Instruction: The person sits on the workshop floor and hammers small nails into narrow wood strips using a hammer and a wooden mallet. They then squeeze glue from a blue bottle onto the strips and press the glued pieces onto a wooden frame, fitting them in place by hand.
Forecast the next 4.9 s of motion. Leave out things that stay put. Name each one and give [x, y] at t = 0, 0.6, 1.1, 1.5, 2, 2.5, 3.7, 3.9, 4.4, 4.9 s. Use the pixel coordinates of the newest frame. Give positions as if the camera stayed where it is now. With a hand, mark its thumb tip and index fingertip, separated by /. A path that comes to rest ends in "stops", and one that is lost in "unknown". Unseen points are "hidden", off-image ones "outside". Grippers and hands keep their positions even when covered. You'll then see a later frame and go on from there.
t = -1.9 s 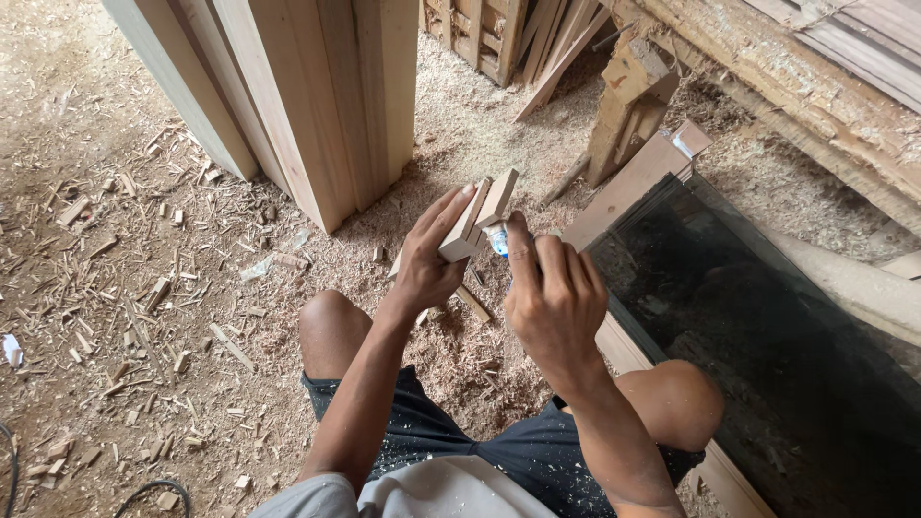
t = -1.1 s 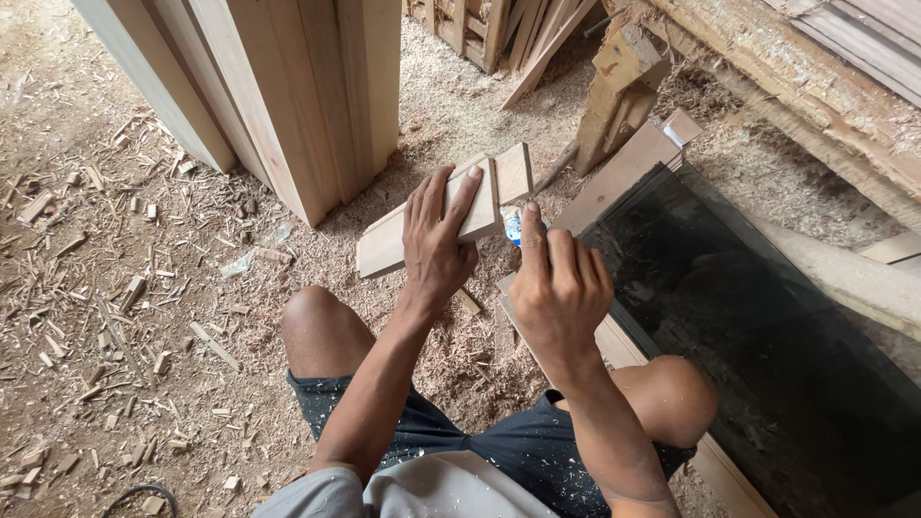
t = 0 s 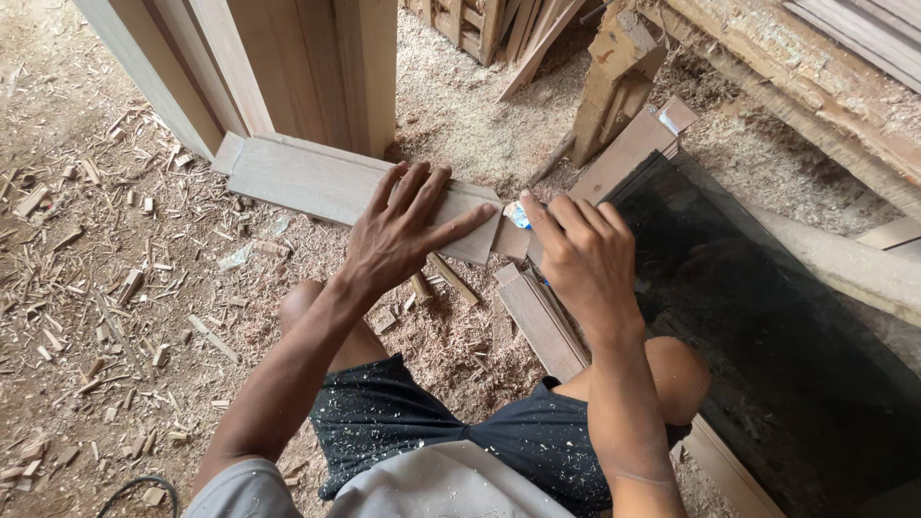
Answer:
short wooden rail with tenons: [367, 194] [360, 190] [366, 189] [376, 193] [368, 176] [406, 199] [476, 154] [485, 157] [538, 160] [563, 166]
blue and white glue pouch: [518, 216] [508, 219] [505, 222] [519, 271] [650, 252] [720, 281] [671, 296] [664, 300] [664, 297] [673, 298]
dark glass pane in wooden frame: [770, 338] [770, 338] [770, 338] [770, 338] [770, 338] [770, 338] [716, 276] [709, 280] [707, 291] [728, 309]
left hand: [435, 230]/[490, 213] [429, 220]/[489, 201] [427, 203]/[487, 180] [426, 208]/[473, 170] [351, 161]/[366, 119] [351, 170]/[372, 147] [407, 120]/[443, 125] [418, 122]/[452, 125] [498, 125]/[527, 131] [529, 135]/[549, 156]
right hand: [553, 220]/[528, 193] [538, 220]/[515, 195] [531, 233]/[514, 203] [531, 249]/[513, 218] [643, 209]/[656, 186] [730, 240]/[748, 247] [675, 264]/[689, 287] [668, 270]/[680, 294] [668, 274]/[676, 294] [673, 270]/[686, 291]

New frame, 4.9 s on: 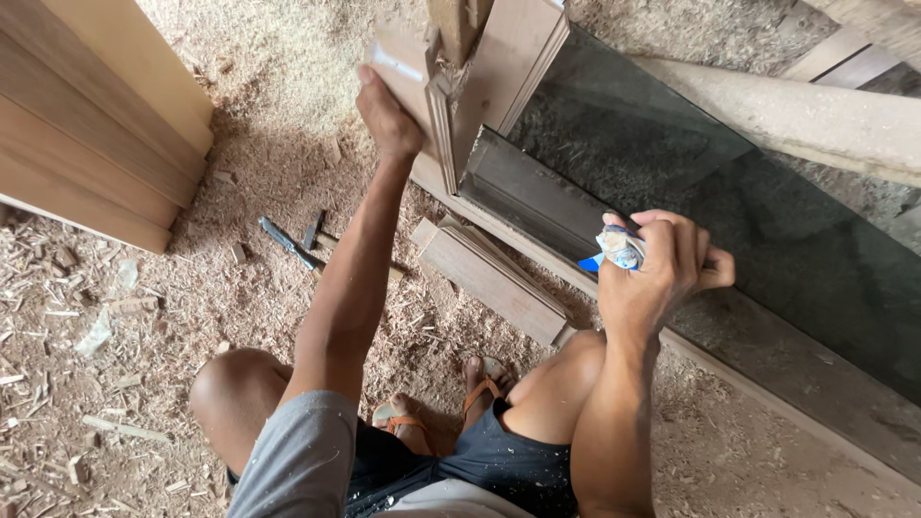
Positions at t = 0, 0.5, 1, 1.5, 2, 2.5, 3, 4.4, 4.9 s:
short wooden rail with tenons: [417, 108] [417, 115] [434, 128] [455, 126] [477, 122] stops
short wooden rail with tenons: [492, 282] [492, 282] [492, 282] [492, 282] [492, 282] [492, 282] [493, 292] [335, 333] [294, 344]
blue and white glue pouch: [616, 249] [618, 250] [619, 251] [624, 236] [632, 204] [624, 254] [597, 294] [509, 298] [472, 289]
dark glass pane in wooden frame: [705, 314] [718, 312] [715, 314] [728, 306] [745, 281] [714, 266] stops
left hand: [356, 63]/[400, 81] [357, 75]/[402, 89] [382, 79]/[412, 96] [408, 77]/[441, 103] [458, 192]/[442, 167] [330, 277]/[332, 271] [478, 312]/[494, 297] [341, 367]/[337, 270] [309, 386]/[321, 271]
right hand: [608, 209]/[630, 235] [612, 214]/[634, 234] [610, 217]/[631, 235] [627, 210]/[639, 222] [643, 181]/[655, 189] [620, 216]/[639, 206] [586, 256]/[604, 260] [535, 289]/[520, 256] [515, 286]/[475, 264]

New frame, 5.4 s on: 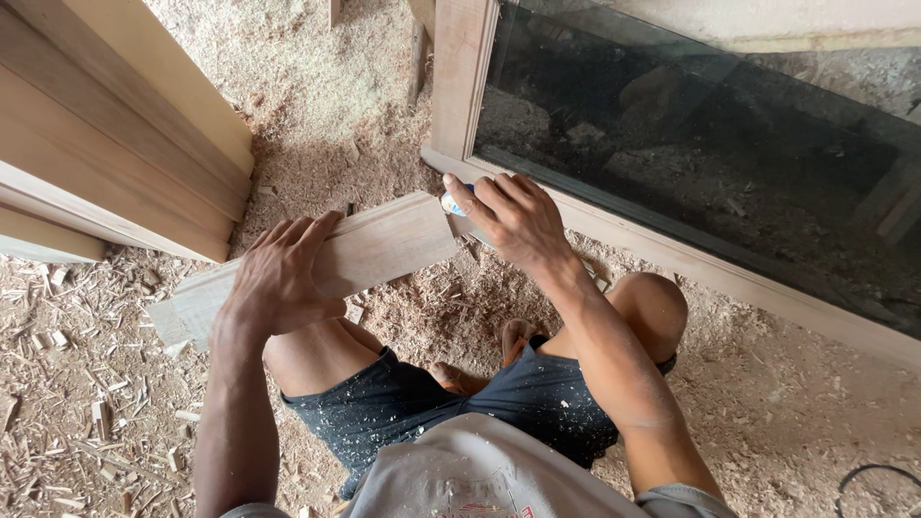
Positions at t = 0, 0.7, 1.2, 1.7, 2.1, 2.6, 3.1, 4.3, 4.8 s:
short wooden rail with tenons: [319, 268] [317, 266] [361, 292] [395, 299] [411, 304] [422, 289] [417, 278] [306, 210] [297, 203]
blue and white glue pouch: [453, 204] [451, 204] [494, 241] [496, 260] [503, 261] [520, 257] [508, 247] [468, 272] [463, 264]
left hand: [335, 309]/[334, 212] [338, 306]/[334, 207] [346, 326]/[381, 277] [390, 353]/[415, 300] [416, 356]/[421, 267] [437, 339]/[422, 250] [440, 319]/[397, 232] [292, 205]/[299, 170] [299, 197]/[292, 174]
right hand: [488, 198]/[449, 182] [483, 201]/[448, 184] [499, 218]/[478, 185] [499, 228]/[476, 196] [515, 233]/[489, 208] [527, 234]/[506, 205] [528, 230]/[499, 203] [482, 254]/[454, 233] [480, 254]/[461, 228]

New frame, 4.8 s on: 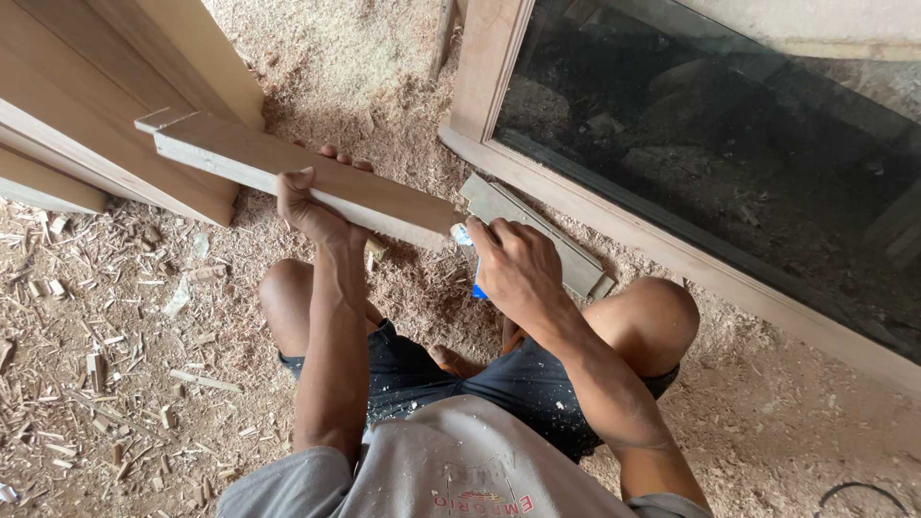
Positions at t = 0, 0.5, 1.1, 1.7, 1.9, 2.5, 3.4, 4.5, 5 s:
short wooden rail with tenons: [305, 178] [336, 192] [396, 195] [399, 196] [393, 194] [354, 165] [384, 192] [558, 249] [812, 352]
blue and white glue pouch: [472, 256] [470, 242] [480, 227] [472, 218] [464, 237] [595, 245] [608, 281] [572, 308] [572, 308]
left hand: [308, 173]/[302, 147] [310, 181]/[312, 173] [351, 189]/[375, 180] [357, 191]/[377, 178] [353, 189]/[370, 171] [343, 184]/[361, 127] [373, 181]/[410, 164] [573, 269]/[560, 250] [748, 367]/[752, 354]
right hand: [491, 247]/[474, 219] [494, 227]/[488, 199] [512, 193]/[512, 173] [503, 200]/[501, 177] [493, 218]/[487, 195] [559, 211]/[564, 178] [590, 273]/[621, 245] [679, 276]/[689, 255] [786, 381]/[801, 355]

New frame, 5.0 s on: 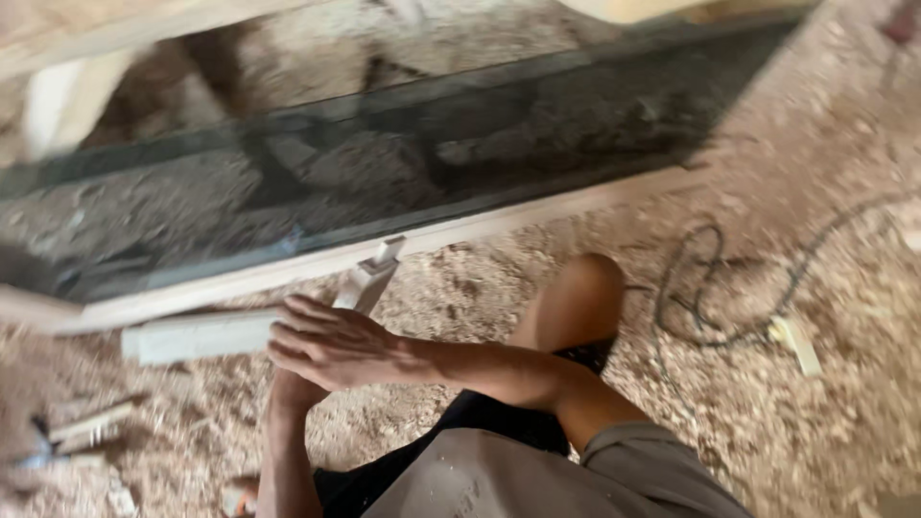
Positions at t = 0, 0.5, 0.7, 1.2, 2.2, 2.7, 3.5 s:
short wooden rail with tenons: [350, 299] [525, 201] [676, 194] [847, 228] [859, 165] [842, 161] [815, 154]
dark glass pane in wooden frame: [389, 173] [389, 173] [389, 173] [389, 173] [387, 235] [390, 244] [401, 241]
left hand: [334, 342]/[335, 327] [461, 210]/[458, 202] [425, 152]/[412, 131] [460, 153]/[427, 108] [470, 226]/[458, 229] [457, 222]/[443, 233] [463, 224]/[452, 235]
right hand: [293, 363]/[276, 341] [630, 160]/[595, 180] [782, 197]/[727, 196] outside outside unknown

